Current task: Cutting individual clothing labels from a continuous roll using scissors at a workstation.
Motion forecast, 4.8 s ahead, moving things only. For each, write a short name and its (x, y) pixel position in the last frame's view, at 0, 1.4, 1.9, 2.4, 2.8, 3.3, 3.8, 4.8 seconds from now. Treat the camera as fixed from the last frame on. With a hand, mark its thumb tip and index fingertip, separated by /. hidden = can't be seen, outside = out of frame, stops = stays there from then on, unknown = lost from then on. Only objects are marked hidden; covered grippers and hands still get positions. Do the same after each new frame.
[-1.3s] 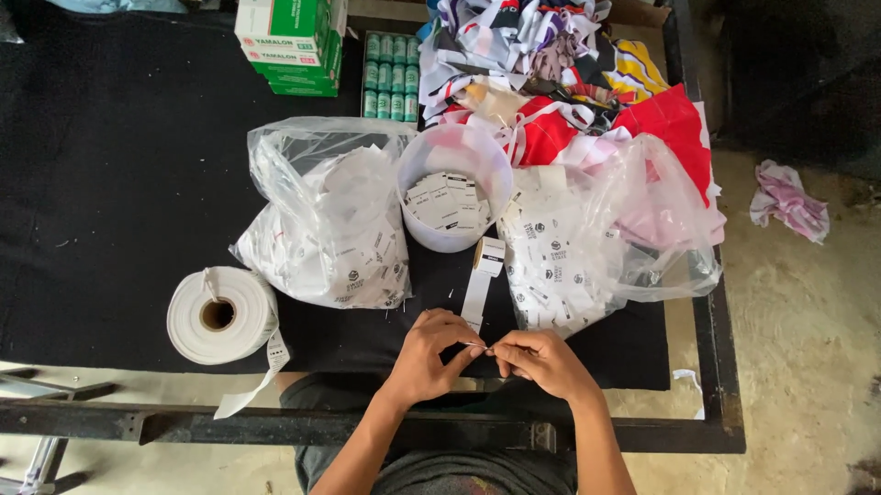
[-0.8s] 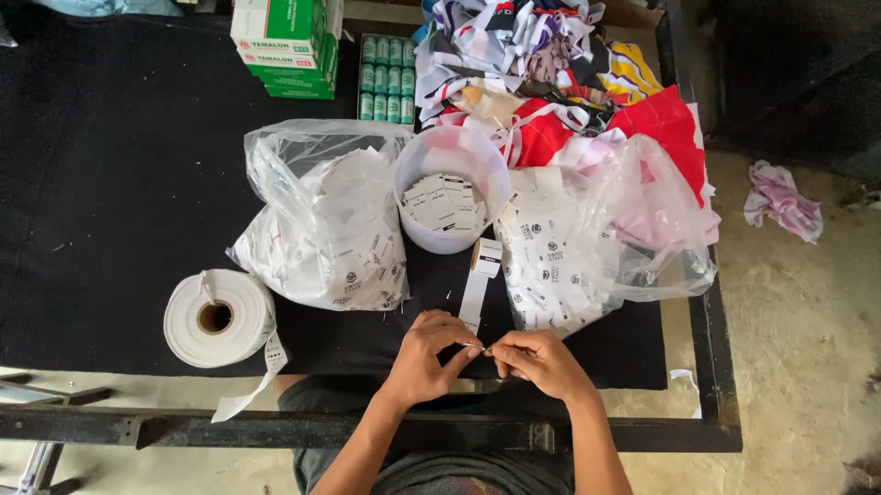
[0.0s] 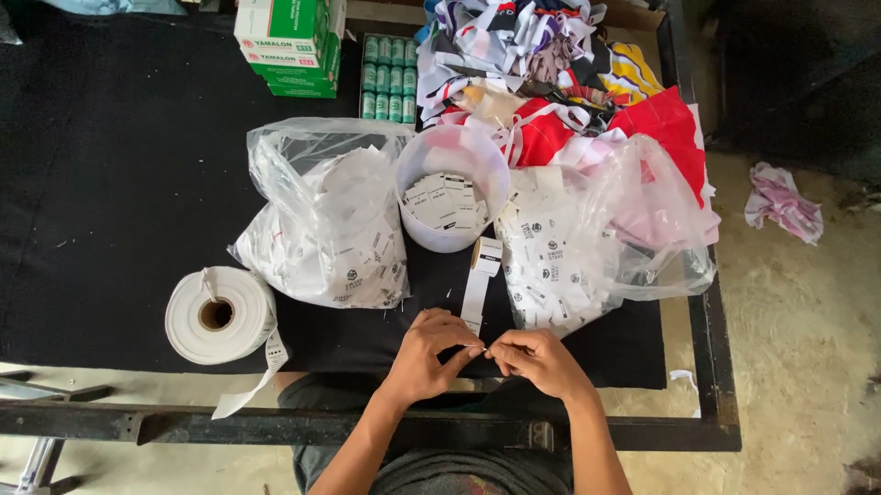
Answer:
small thread snips with red and black handle: (490, 351) (490, 351) (490, 351) (489, 352) (490, 347) (487, 341) (467, 349) (475, 366)
left hand: (480, 348)/(482, 347) (482, 349)/(483, 349) (481, 350)/(484, 348) (481, 350)/(482, 348) (478, 345)/(481, 344) (473, 346)/(479, 334) (472, 360)/(475, 339) (476, 371)/(485, 356)
right hand: (492, 345)/(492, 367) (489, 344)/(498, 371) (490, 346)/(498, 372) (488, 346)/(498, 372) (498, 345)/(492, 358) (497, 351)/(484, 346) (482, 350)/(479, 344) (490, 345)/(491, 338)

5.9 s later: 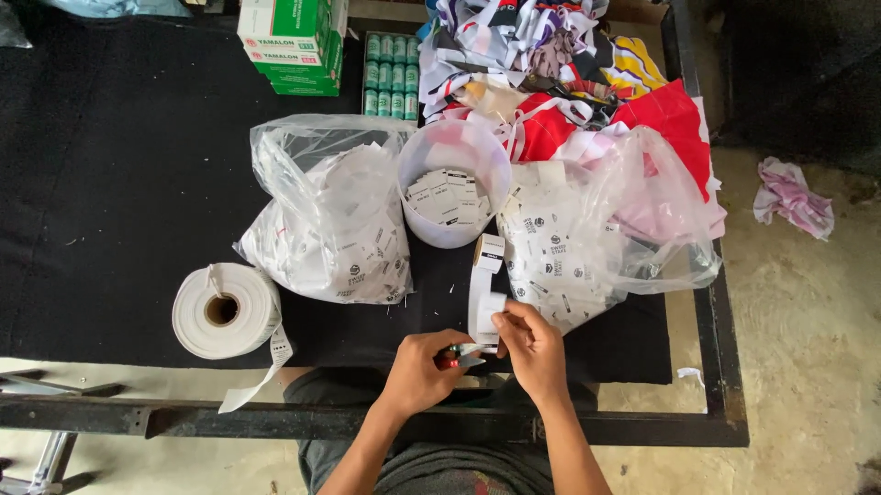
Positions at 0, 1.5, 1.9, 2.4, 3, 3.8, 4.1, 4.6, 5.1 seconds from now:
small thread snips with red and black handle: (456, 353) (470, 326) (476, 329) (482, 330) (479, 329) stops
left hand: (456, 364)/(476, 345) (467, 331)/(481, 321) (474, 334)/(476, 341) (474, 339)/(479, 327) (474, 338)/(475, 348) (473, 338)/(472, 351) (473, 338)/(466, 355) (472, 339)/(476, 346) (472, 338)/(471, 350)
right hand: (497, 322)/(493, 313) (491, 337)/(488, 321) stops

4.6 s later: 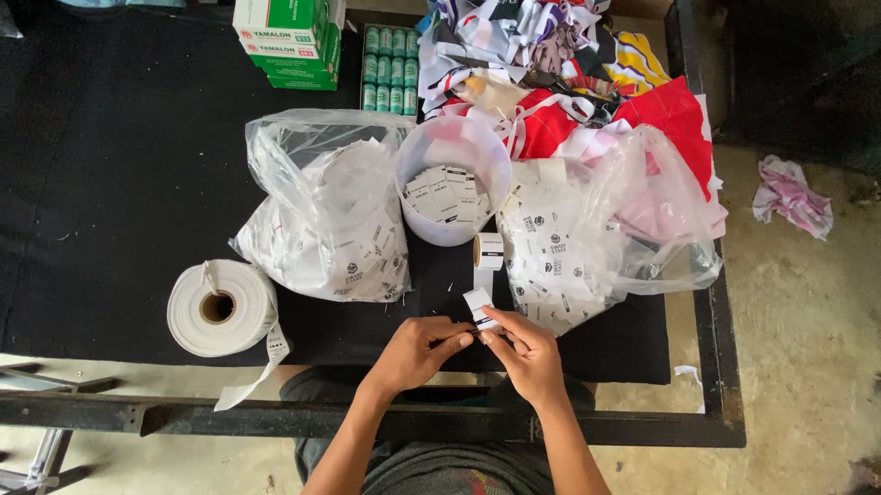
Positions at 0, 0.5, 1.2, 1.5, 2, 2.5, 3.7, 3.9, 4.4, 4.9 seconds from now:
left hand: (470, 337)/(474, 344) (470, 337)/(469, 348) (469, 336)/(476, 338) (467, 333)/(480, 323) (467, 333)/(480, 324) (468, 333)/(481, 322) (467, 332)/(478, 321) (463, 327)/(473, 316) (481, 332)/(488, 313) (486, 323)/(492, 304)
right hand: (485, 337)/(483, 309) (485, 338)/(483, 308) (484, 337)/(482, 309) (480, 335)/(481, 304) (480, 334)/(480, 304) (481, 334)/(480, 304) (483, 335)/(483, 304) (494, 327)/(488, 301) (484, 329)/(492, 300) (470, 351)/(474, 331)

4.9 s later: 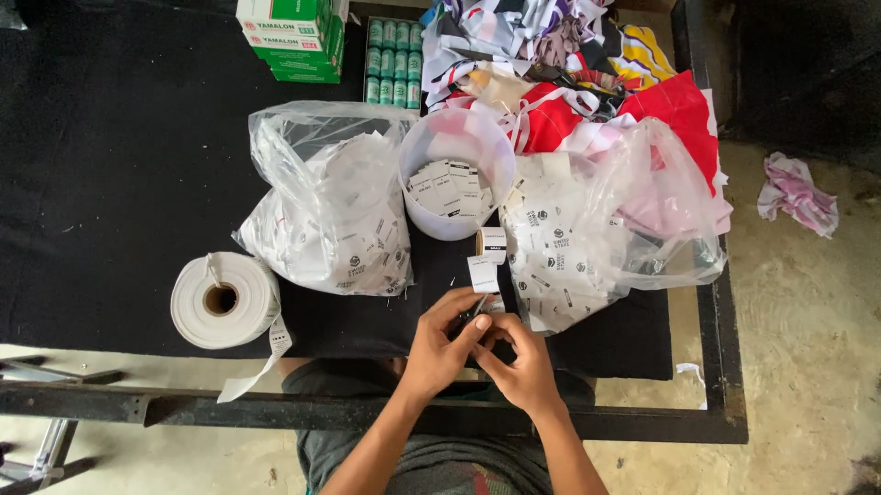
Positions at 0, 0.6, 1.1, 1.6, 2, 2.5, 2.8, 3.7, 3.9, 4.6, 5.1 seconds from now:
small thread snips with red and black handle: (472, 316) (511, 343) (520, 331) (512, 331) (509, 328) (507, 330) (508, 329) (506, 329) (506, 329) (504, 330) (532, 334)
left hand: (487, 317)/(493, 299) (483, 310)/(480, 301) (493, 322)/(498, 314) (497, 331)/(501, 316) (496, 331)/(501, 317) (498, 332)/(504, 318) (497, 331)/(502, 317) (499, 331)/(503, 317) (498, 331)/(503, 317) (499, 333)/(504, 319) (494, 334)/(498, 311)
right hand: (472, 345)/(476, 325) (504, 350)/(519, 319) (514, 340)/(506, 318) (514, 332)/(500, 327) (512, 330)/(499, 325) (512, 332)/(498, 325) (513, 330)/(499, 324) (509, 330)/(495, 321) (509, 329)/(495, 322) (509, 330)/(494, 322) (518, 341)/(509, 323)

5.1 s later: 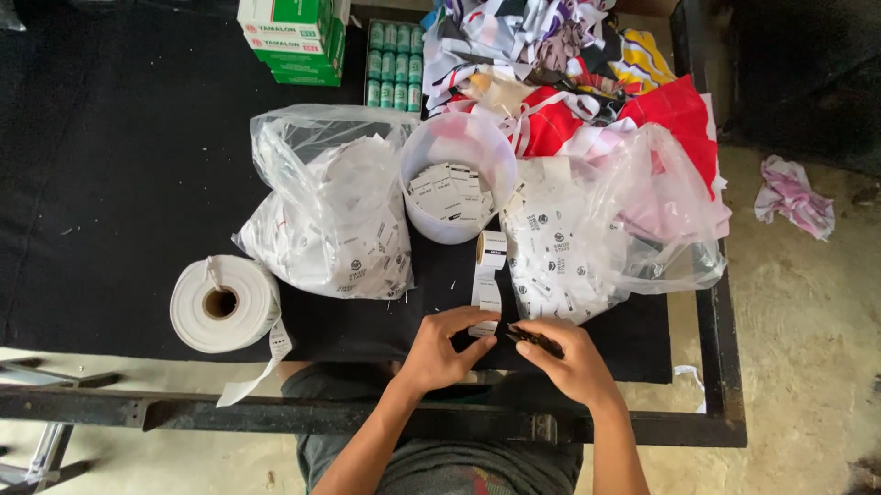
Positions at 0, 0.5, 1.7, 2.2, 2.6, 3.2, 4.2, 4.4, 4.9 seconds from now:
small thread snips with red and black handle: (533, 338) (474, 329) (439, 310) (458, 319) (461, 326) (468, 336) stops
left hand: (496, 338)/(500, 315) (492, 338)/(472, 354) (439, 321)/(455, 300) (451, 321)/(466, 316) (457, 326)/(464, 317) (460, 338)/(471, 328) stops
right hand: (519, 344)/(510, 326) (487, 333)/(491, 324) (483, 332)/(480, 312) (486, 335)/(484, 308) (484, 338)/(486, 304) (483, 336)/(486, 300) stops

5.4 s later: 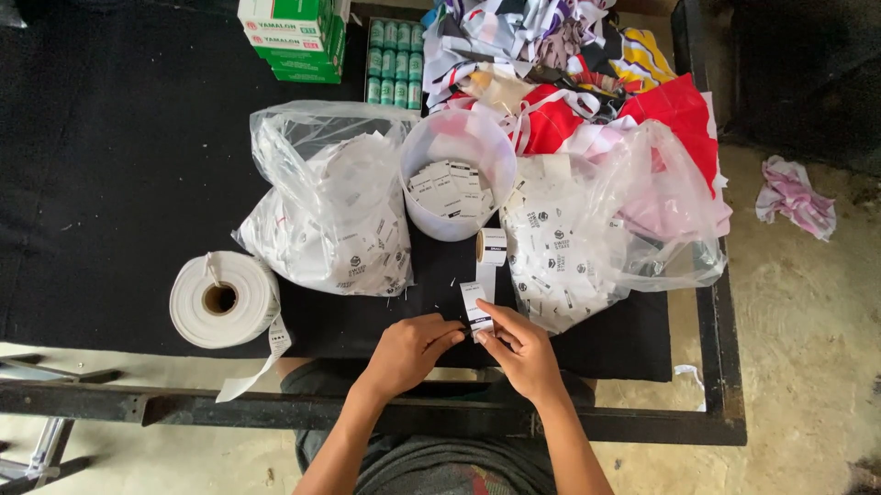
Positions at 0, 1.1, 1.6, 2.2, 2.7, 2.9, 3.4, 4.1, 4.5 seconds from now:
small thread snips with red and black handle: (467, 331) (468, 331) (468, 329) (467, 329) (467, 329) (465, 328) (460, 319) (466, 309) (479, 329)
left hand: (457, 332)/(470, 325) (456, 331)/(470, 324) (457, 331)/(471, 322) (458, 331)/(470, 324) (457, 331)/(470, 325) (455, 329)/(470, 323) (454, 320)/(476, 320) (460, 309)/(481, 311) (468, 314)/(474, 342)
right hand: (476, 335)/(477, 297) (476, 335)/(478, 296) (474, 334)/(477, 297) (475, 334)/(476, 296) (474, 333)/(476, 294) (476, 334)/(479, 295) (484, 325)/(481, 302) (479, 342)/(478, 337) (469, 352)/(486, 320)

